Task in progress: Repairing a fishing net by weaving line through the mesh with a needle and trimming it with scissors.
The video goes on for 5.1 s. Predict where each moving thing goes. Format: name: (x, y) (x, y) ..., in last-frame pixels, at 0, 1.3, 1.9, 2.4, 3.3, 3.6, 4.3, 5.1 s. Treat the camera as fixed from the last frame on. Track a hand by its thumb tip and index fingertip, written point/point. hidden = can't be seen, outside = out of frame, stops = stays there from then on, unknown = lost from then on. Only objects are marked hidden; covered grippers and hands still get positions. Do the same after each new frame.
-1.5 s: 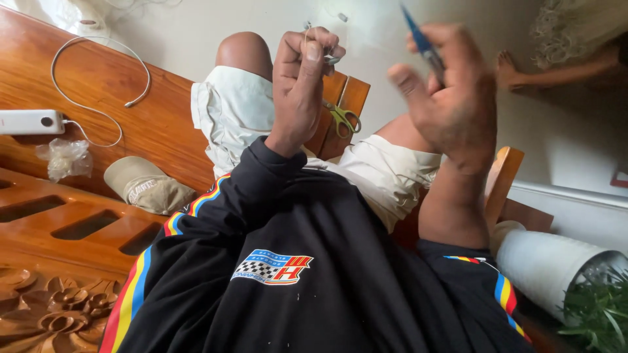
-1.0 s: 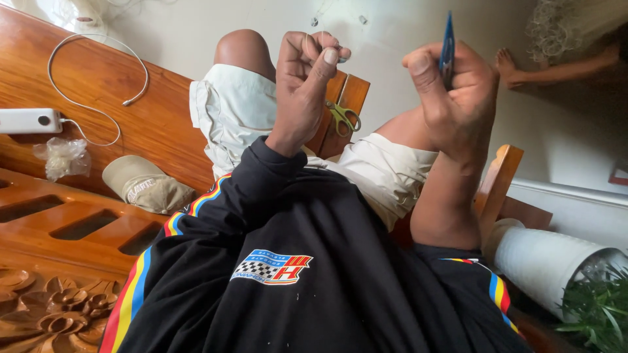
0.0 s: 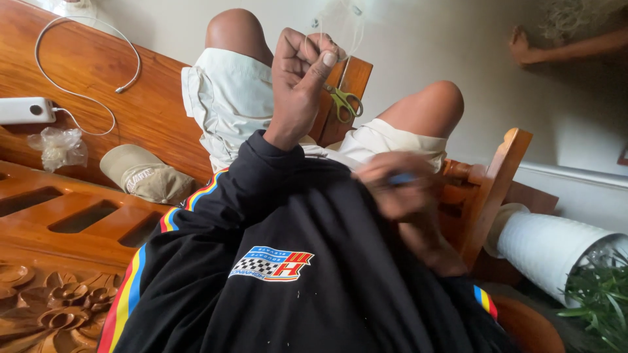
blue netting needle: (400, 178) (409, 42) (380, 58) (355, 23) (420, 78) (413, 141) (365, 195) (374, 59)
fine fishing net with small weights: (336, 25) (323, 11) (340, 4) outside (318, 5) (327, 7) (333, 16) (345, 29)
left hand: (331, 54)/(311, 62) (315, 31)/(312, 45) (331, 34)/(330, 52) (349, 32)/(339, 48) (318, 32)/(312, 40) (321, 35)/(316, 42) (326, 43)/(317, 47) (336, 59)/(326, 61)
right hand: (391, 177)/(384, 175) (424, 47)/(410, 30) (381, 49)/(377, 55) (359, 28)/(352, 14) (391, 76)/(394, 93) (386, 137)/(380, 135) (330, 185)/(323, 179) (386, 46)/(390, 44)

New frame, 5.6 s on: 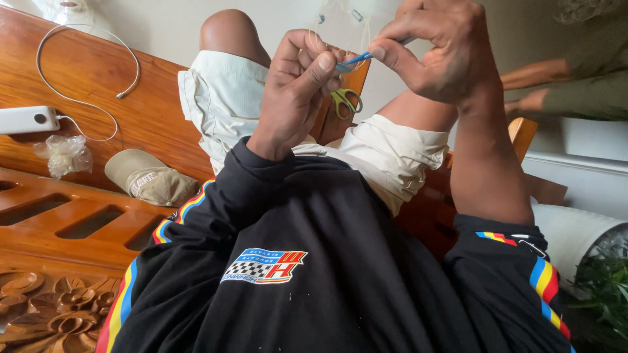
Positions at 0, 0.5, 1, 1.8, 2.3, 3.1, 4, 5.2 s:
blue netting needle: (365, 56) (356, 53) (398, 82) (364, 54) (353, 43) (379, 96) (416, 42) (407, 87)
fine fishing net with small weights: (339, 24) (344, 4) (318, 12) (325, 26) (324, 20) (323, 32) (331, 41) (334, 42)
left hand: (330, 58)/(322, 53) (346, 38)/(347, 28) (316, 36)/(306, 26) (304, 29)/(305, 35) (309, 36)/(313, 47) (328, 55)/(312, 46) (331, 61)/(319, 54) (333, 75)/(324, 66)
right hand: (367, 40)/(378, 48) (342, 53)/(342, 39) (385, 89)/(383, 81) (367, 52)/(362, 34) (351, 46)/(344, 23) (359, 101)/(356, 104) (380, 50)/(357, 47) (363, 79)/(348, 70)

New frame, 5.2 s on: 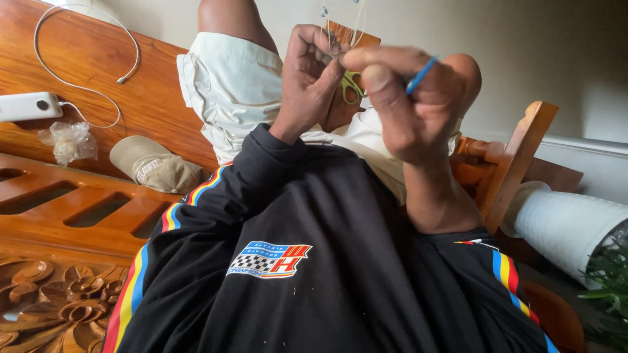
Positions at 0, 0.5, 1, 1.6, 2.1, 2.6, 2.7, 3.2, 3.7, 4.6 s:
blue netting needle: (420, 76) (377, 46) (373, 37) (375, 18) outside (429, 80) (440, 92) (399, 161) (506, 105) (361, 25)
fine fishing net with small weights: (339, 22) (335, 8) (344, 2) outside outside outside (332, 2) (329, 8) (327, 15) outside
left hand: (339, 59)/(328, 49) (313, 25)/(312, 33) (324, 19)/(321, 37) (345, 8)/(341, 13) outside (321, 10)/(307, 14) (320, 13)/(306, 18) (319, 27)/(303, 27) (323, 31)/(304, 38) (316, 15)/(311, 31)
right hand: (371, 66)/(354, 56) (392, 41)/(383, 23) (378, 25)/(379, 27) (364, 44)/outside outside (409, 76)/(416, 80) (418, 84)/(424, 102) (370, 159)/(361, 160) (455, 94)/(445, 97) (381, 10)/(376, 4)

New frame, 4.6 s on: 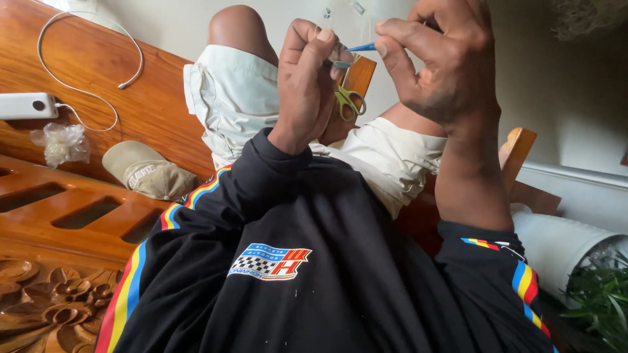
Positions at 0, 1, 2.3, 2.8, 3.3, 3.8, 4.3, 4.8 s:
blue netting needle: (367, 47) (384, 56) (373, 141) (357, 161) (374, 142) (395, 93) (348, 79) (341, 86)
fine fishing net with small weights: (341, 20) (363, 13) (348, 29) (349, 31) (347, 25) (336, 14) outside outside
left hand: (327, 35)/(321, 49) (363, 38)/(347, 51) (341, 36)/(332, 43) (354, 42)/(325, 47) (349, 39)/(351, 22) (348, 38)/(355, 29) (351, 22)/(361, 4) (355, 24)/(356, 18)
right hand: (385, 35)/(381, 30) (375, 77)/(397, 25) (359, 135)/(351, 130) (340, 157)/(332, 151) (354, 137)/(346, 134) (383, 98)/(375, 97) (348, 104)/(354, 92) (348, 96)/(349, 86)

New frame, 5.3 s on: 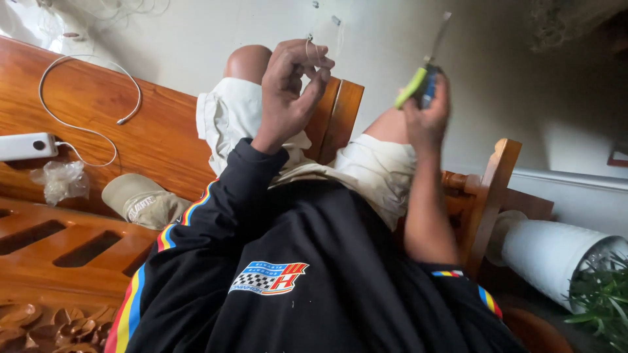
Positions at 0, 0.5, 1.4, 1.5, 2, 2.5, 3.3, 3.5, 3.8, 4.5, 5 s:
blue netting needle: (430, 86) (442, 141) (416, 152) (419, 153) (429, 56) (439, 37) (524, 69) (520, 77) (515, 81) hidden hidden
green-handled scissors: (422, 74) (440, 149) (411, 158) (415, 158) (445, 55) (451, 14) (543, 32) (542, 42) (539, 45) (384, 80) (330, 93)
fine fishing net with small weights: (325, 29) (338, 53) (359, 59) (361, 58) (369, 20) outside outside outside outside outside outside
left hand: (320, 70)/(323, 55) (372, 114)/(340, 68) (386, 146)/(358, 93) (386, 148)/(359, 93) (361, 81)/(389, 50) (400, 40)/(418, 14) (374, 15)/(393, 6) (369, 13)/(386, 6) (363, 12)/(383, 11) (397, 33)/(397, 32) (441, 37)/(423, 35)
right hand: (403, 92)/(426, 71) (409, 148)/(432, 115) (402, 136)/(415, 113) (405, 137)/(417, 114) (404, 53)/(402, 36) (416, 34)/(414, 26) (489, 45)/(507, 40) (481, 51)/(501, 46) (478, 57)/(495, 51) (371, 91)/(390, 80) (370, 88)/(380, 88)

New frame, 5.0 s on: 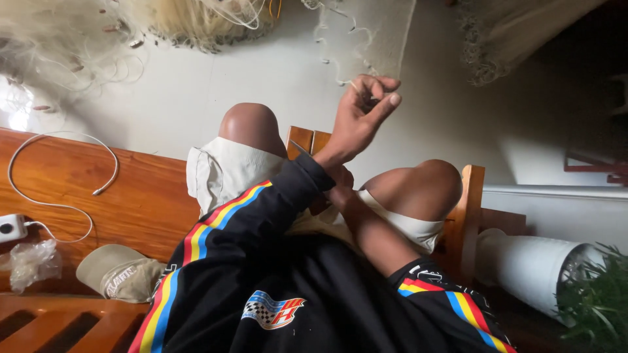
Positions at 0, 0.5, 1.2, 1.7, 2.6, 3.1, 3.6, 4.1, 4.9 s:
blue netting needle: hidden hidden (514, 7) (500, 20) (502, 19) (501, 26) (499, 23) (383, 72) (395, 51)
green-handled scissors: (306, 155) (341, 140) stops
fine fishing net with small weights: (365, 41) (385, 35) outside outside (345, 2) (331, 6) (329, 10) (331, 17) (319, 20)
left hand: (396, 98)/(381, 96) (430, 92)/(418, 88) (425, 68)/(398, 69) (382, 48)/(356, 63) (369, 58)/(337, 74) (357, 60)/(326, 78) (350, 66)/(319, 82) (357, 74)/(330, 86) (335, 77)/(311, 88)
right hand: (341, 138)/(351, 137) (440, 90)/(436, 101) (519, 3)/(501, 11) (498, 23)/(482, 29) (504, 20)/(490, 24) (507, 22)/(492, 24) (501, 28)/(487, 28) (356, 86)/(359, 68) (370, 56)/(368, 66)

